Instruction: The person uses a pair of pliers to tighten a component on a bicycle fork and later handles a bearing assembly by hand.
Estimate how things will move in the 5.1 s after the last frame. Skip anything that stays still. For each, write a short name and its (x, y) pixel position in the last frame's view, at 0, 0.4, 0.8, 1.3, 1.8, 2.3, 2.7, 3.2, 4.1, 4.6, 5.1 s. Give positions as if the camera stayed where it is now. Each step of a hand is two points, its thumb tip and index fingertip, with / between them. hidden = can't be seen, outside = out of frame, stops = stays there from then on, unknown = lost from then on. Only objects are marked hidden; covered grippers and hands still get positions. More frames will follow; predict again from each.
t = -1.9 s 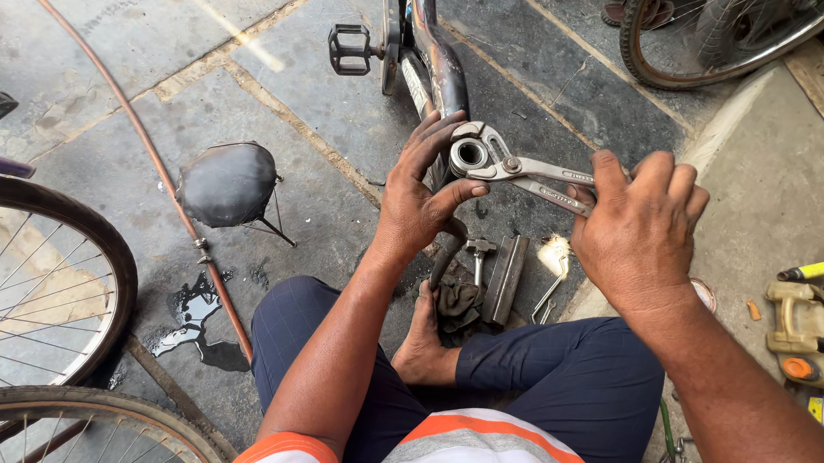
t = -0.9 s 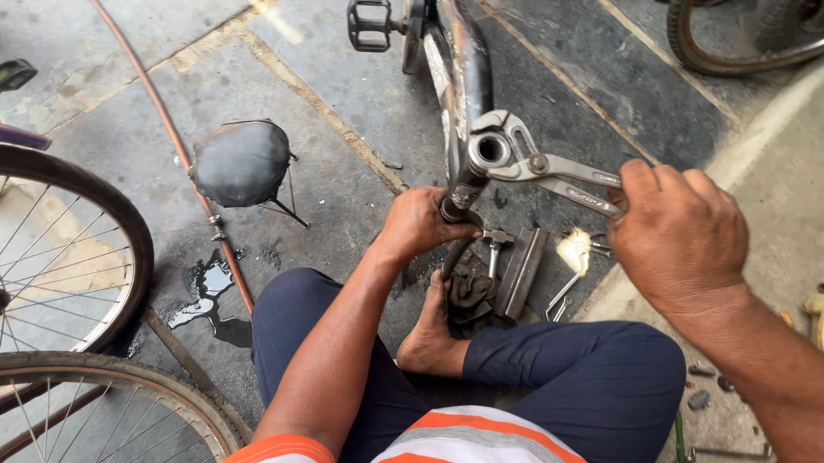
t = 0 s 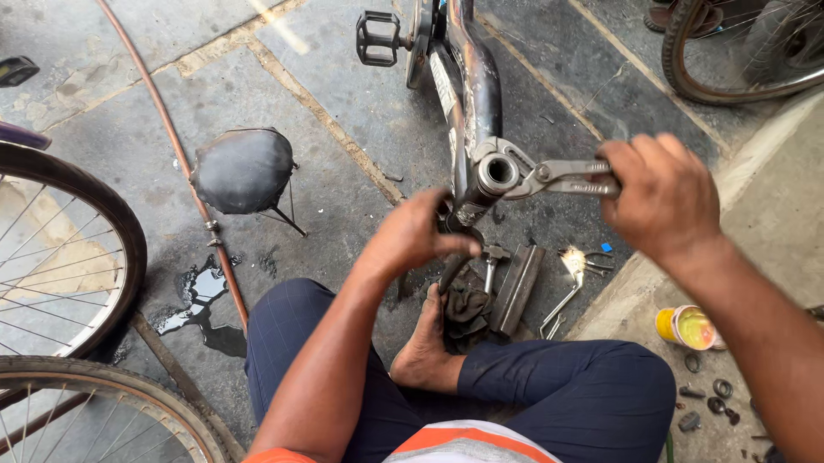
silver adjustable pliers: (556, 175) (552, 194) (553, 197) (552, 190) (540, 130) (562, 183) (550, 206) (564, 174) (560, 197) (568, 191) (545, 125)
left hand: (480, 255)/(452, 194) (518, 204)/(494, 133) (518, 207)/(497, 136) (516, 202)/(501, 148) (518, 201)/(513, 156) (514, 199)/(510, 154) (506, 198)/(507, 154) (511, 197)/(506, 151) (514, 197)/(510, 150) (513, 199)/(510, 147) (524, 198)/(511, 147)
right hand: (603, 164)/(610, 153) (601, 219)/(631, 189) (616, 248)/(637, 208) (621, 220)/(632, 213) (550, 90)/(568, 79) (620, 208)/(644, 176) (619, 259)/(634, 247) (621, 176)/(625, 160) (623, 248)/(645, 199) (631, 217)/(644, 209) (556, 88)/(561, 73)

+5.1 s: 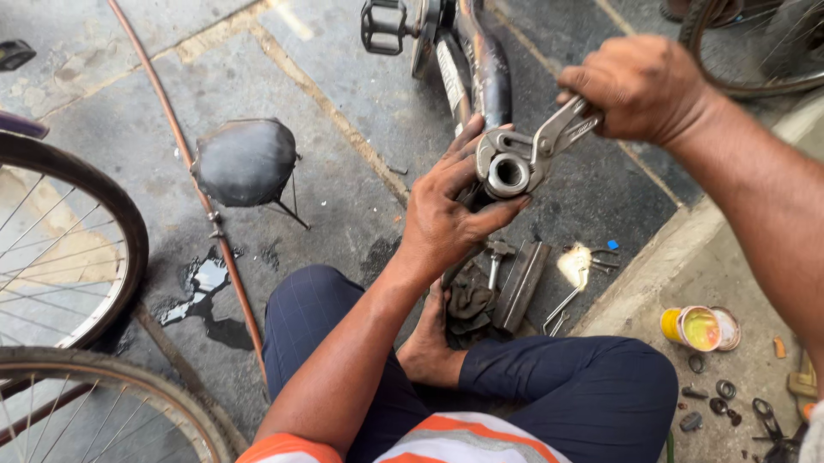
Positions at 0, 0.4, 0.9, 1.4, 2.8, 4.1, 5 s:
silver adjustable pliers: (554, 134) (574, 203) (572, 208) (557, 132) (566, 172) (477, 301) (477, 301)
bicycle fork: (465, 257) (475, 263) (478, 263) (459, 271) hidden (402, 241) (411, 240)
left hand: (532, 214)/(520, 160) (523, 213)/(518, 159) (520, 211)/(519, 162) (530, 206)/(521, 153) (531, 201)/(516, 153) (527, 203)/(504, 144) (533, 202)/(510, 145)
right hand: (566, 96)/(572, 80) (629, 236)/(638, 194) (635, 240)/(650, 238) (577, 93)/(577, 81) (567, 189)/(569, 190) (502, 202)/(497, 155) (549, 182)/(539, 119)

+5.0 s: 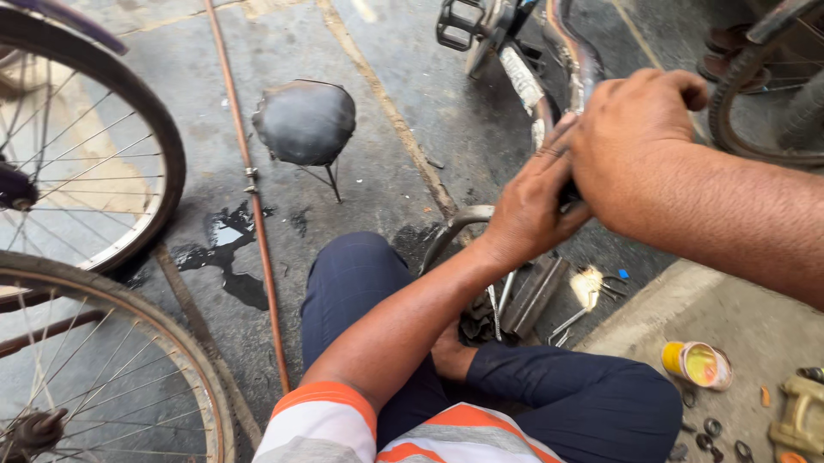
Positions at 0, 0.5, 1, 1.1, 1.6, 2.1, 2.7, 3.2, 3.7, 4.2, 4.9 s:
right hand: (617, 183)/(619, 123) (600, 142)/(632, 124) (634, 185)/(636, 146) (643, 189)/(646, 159) (605, 145)/(623, 121) (637, 172)/(634, 169) (599, 135)/(639, 119) (600, 184)/(633, 141) (607, 195)/(614, 128) (601, 187)/(619, 136) (600, 193)/(620, 140)

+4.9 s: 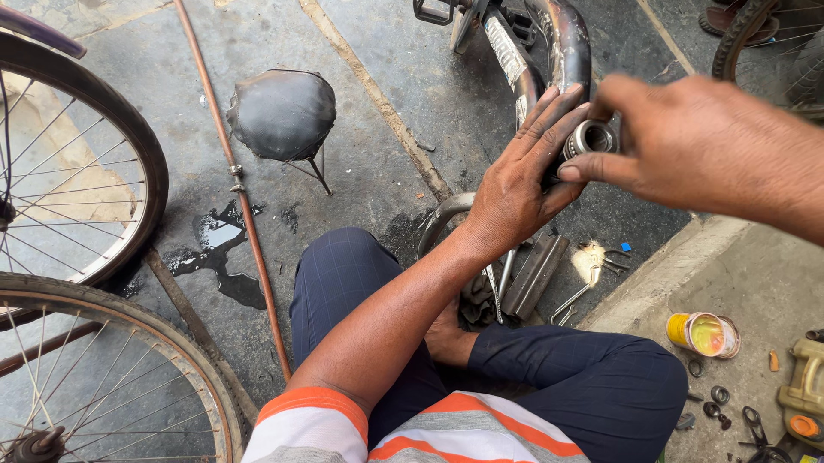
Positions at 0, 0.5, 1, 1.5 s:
right hand: (588, 173)/(608, 115) (614, 172)/(572, 123) (600, 171)/(575, 124) (598, 159)/(593, 114)

